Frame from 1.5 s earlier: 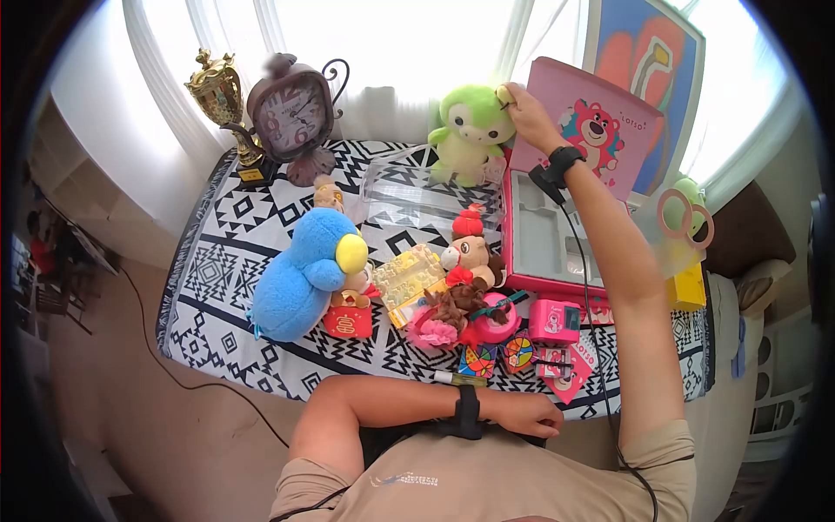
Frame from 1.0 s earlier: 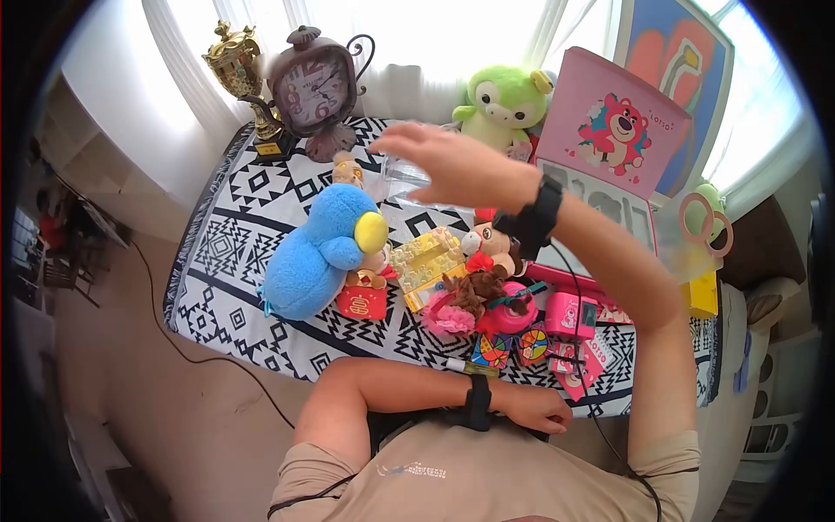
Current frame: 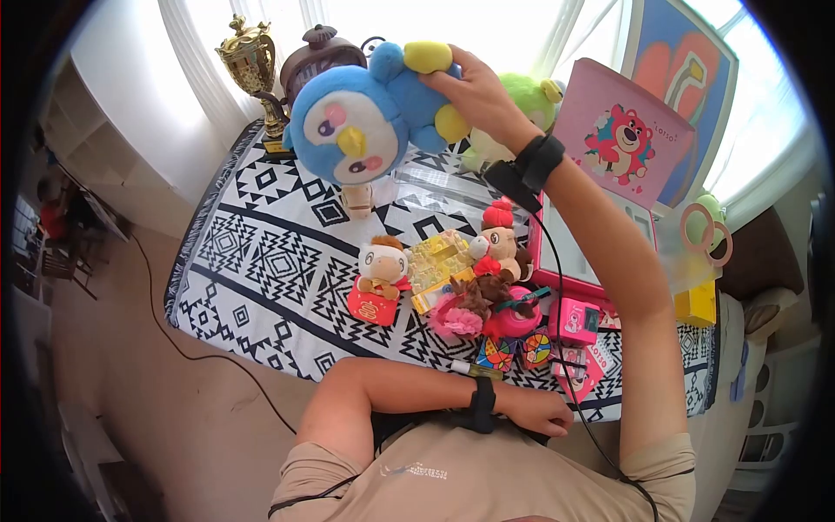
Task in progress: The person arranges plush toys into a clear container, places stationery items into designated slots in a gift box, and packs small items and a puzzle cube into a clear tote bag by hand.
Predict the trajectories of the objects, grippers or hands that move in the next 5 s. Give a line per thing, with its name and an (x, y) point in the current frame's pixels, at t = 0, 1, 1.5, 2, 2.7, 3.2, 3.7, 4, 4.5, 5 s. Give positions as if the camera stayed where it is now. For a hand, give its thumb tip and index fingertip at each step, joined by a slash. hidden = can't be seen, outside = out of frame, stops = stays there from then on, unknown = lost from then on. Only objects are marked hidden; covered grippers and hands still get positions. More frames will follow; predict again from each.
blue penguin plush: (372, 115) (412, 103) stops
brown horse plush with red hat: (498, 245) (498, 245) (498, 245) (498, 249) (516, 168) (514, 187) stops
small doll in red dress: (491, 292) (491, 292) (491, 292) (491, 292) (491, 292) (491, 292) (491, 292) (491, 292) (479, 284) (473, 271)
right hand: (423, 76)/(419, 56) (450, 143)/(467, 146) (444, 142)/(439, 120) (513, 241)/(484, 227) (547, 160)/(540, 146) (523, 171)/(525, 169) (533, 172)/(534, 174) (503, 280)/(476, 271) (490, 278)/(475, 271) (477, 284)/(465, 265)

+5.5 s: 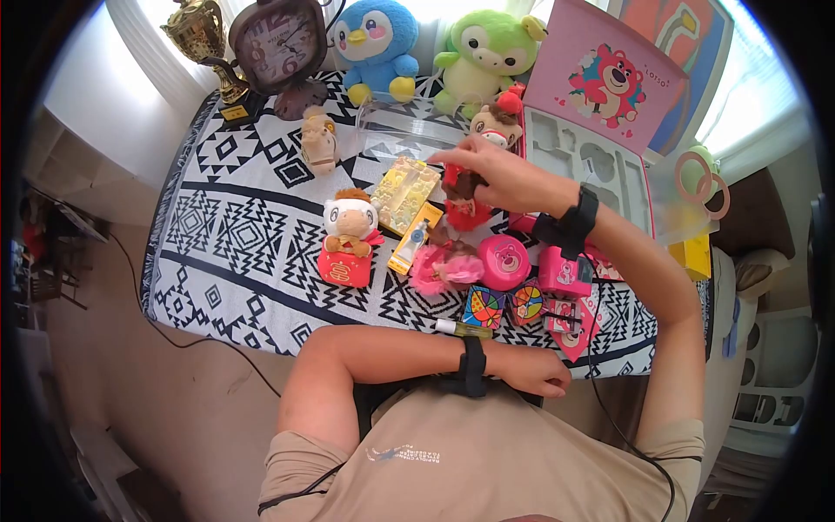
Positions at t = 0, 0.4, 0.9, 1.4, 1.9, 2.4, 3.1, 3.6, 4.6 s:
small doll in red dress: (463, 197) (446, 128) (434, 130) (426, 132) (446, 141) (454, 142) stops
small doll in pink dress: (446, 265) (446, 265) (446, 265) (446, 265) (446, 265) (446, 265) (404, 127) (422, 133) (429, 126)
right hand: (478, 190)/(442, 166) (464, 122)/(450, 110) (450, 122)/(437, 119) (441, 134)/(427, 124) (452, 136)/(445, 129) (449, 170)/(434, 150) (435, 134)/(409, 114) (443, 132)/(423, 117) (355, 241)/(340, 197)

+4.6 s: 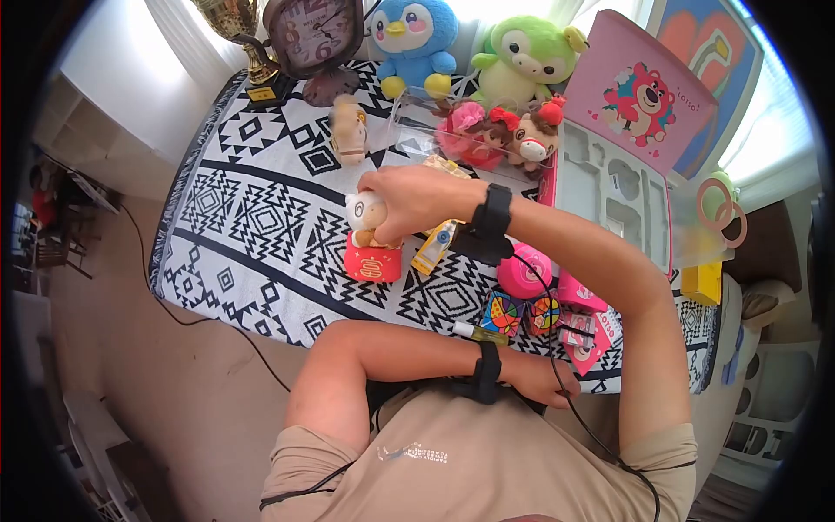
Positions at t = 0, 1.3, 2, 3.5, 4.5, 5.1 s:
white horse plush with red pouch: (372, 235) (427, 109) stops
round pink case: (524, 271) (524, 271) (526, 266) (637, 189) stops
pink box-shaped sharpener: (581, 292) (581, 292) hidden (593, 287) (626, 223) (623, 224)
right hand: (382, 237)/(368, 190) (486, 224)/(466, 201) (529, 297)/(520, 248) (600, 293)/(598, 245) (631, 242)/(630, 208) (551, 280)/(544, 275)

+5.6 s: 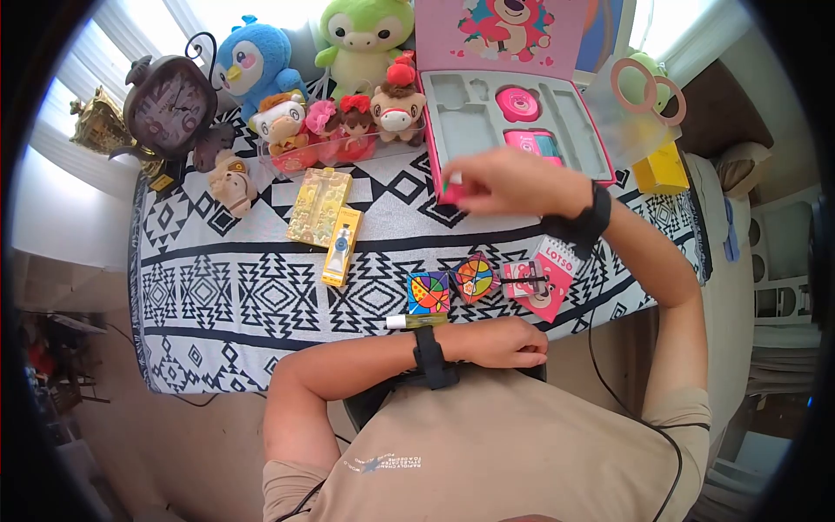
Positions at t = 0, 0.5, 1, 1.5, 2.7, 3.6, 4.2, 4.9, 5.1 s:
strawberry eraser: (453, 187) (484, 91) stops
Lotso notepad: (551, 281) (551, 281) (551, 281) (551, 281) (566, 277) (472, 141) stops
pink binder clip pack: (522, 279) (522, 279) (522, 279) (522, 279) (522, 279) (522, 279) (522, 279) (516, 189) (470, 93)
right hand: (472, 199)/(458, 181) (476, 87)/(484, 87) (478, 86)/(480, 81) (537, 268)/(522, 227) (569, 273)/(573, 221) (461, 114)/(451, 100) (506, 207)/(492, 180) (515, 207)/(508, 163) (465, 106)/(467, 79)

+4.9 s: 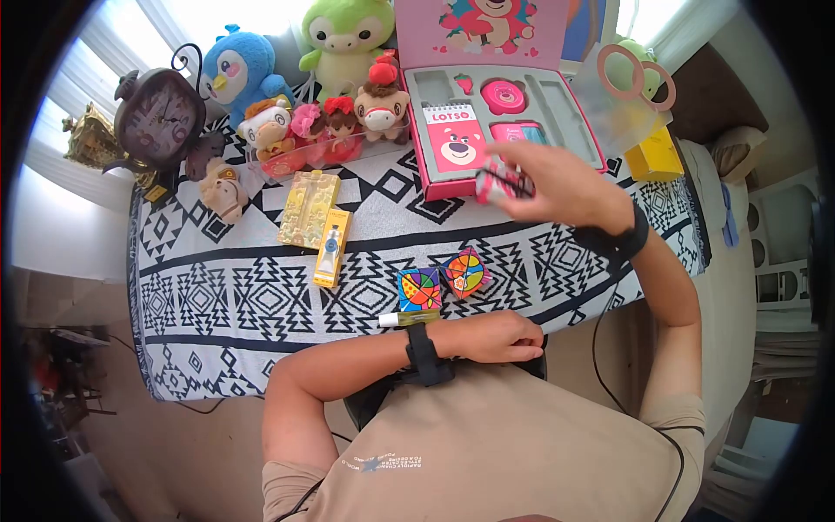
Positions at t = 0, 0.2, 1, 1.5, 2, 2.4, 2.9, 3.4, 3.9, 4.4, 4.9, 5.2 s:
pink binder clip pack: (501, 181) (452, 87) (429, 85) stops
clear tote bag with pink ring handles: hidden hidden hidden hidden (622, 99) (635, 96) (480, 235) (349, 285) (277, 317) (260, 322) (273, 331) (288, 325)
yellow patterned box: (308, 209) (308, 209) (308, 209) (308, 209) (308, 209) (308, 209) (308, 209) (308, 209) (308, 209) (308, 209) (305, 206) (248, 123)
right hand: (501, 200)/(492, 155) (447, 101)/(449, 74) (419, 87)/(420, 69) (449, 118)/(439, 89) (636, 93)/(649, 71) (660, 111)/(658, 97) (573, 268)/(568, 261) (451, 290)/(443, 288) (363, 295)/(357, 284) (281, 190)/(263, 189) (334, 197)/(287, 188) (309, 186)/(256, 105)

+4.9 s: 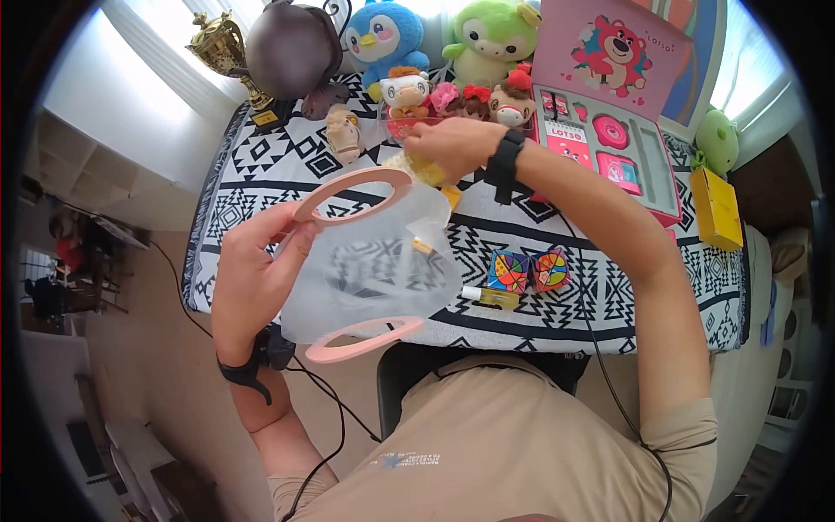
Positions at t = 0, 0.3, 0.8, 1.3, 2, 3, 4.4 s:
clear tote bag with pink ring handles: (372, 261) (394, 258) (411, 266) (421, 263) (395, 273) (447, 265) (425, 264)
yellow patterned box: (427, 168) (451, 65) (424, 249) (415, 259) (437, 272) stops
pair of colorful puzzle cubes: (530, 271) (530, 271) (530, 271) (530, 272) (530, 274) (582, 220) (434, 275)
left hand: (311, 225)/(313, 215) (332, 215)/(332, 204) (362, 214)/(363, 198) (370, 220)/(372, 211) (309, 232)/(315, 230) (377, 211)/(383, 206) (347, 224)/(353, 219)
right hand: (455, 170)/(413, 148) (482, 134)/(450, 58) (469, 306)/(423, 224) (472, 257)/(452, 236) (507, 270)/(488, 234) (598, 245)/(557, 208) (528, 262)/(516, 248)

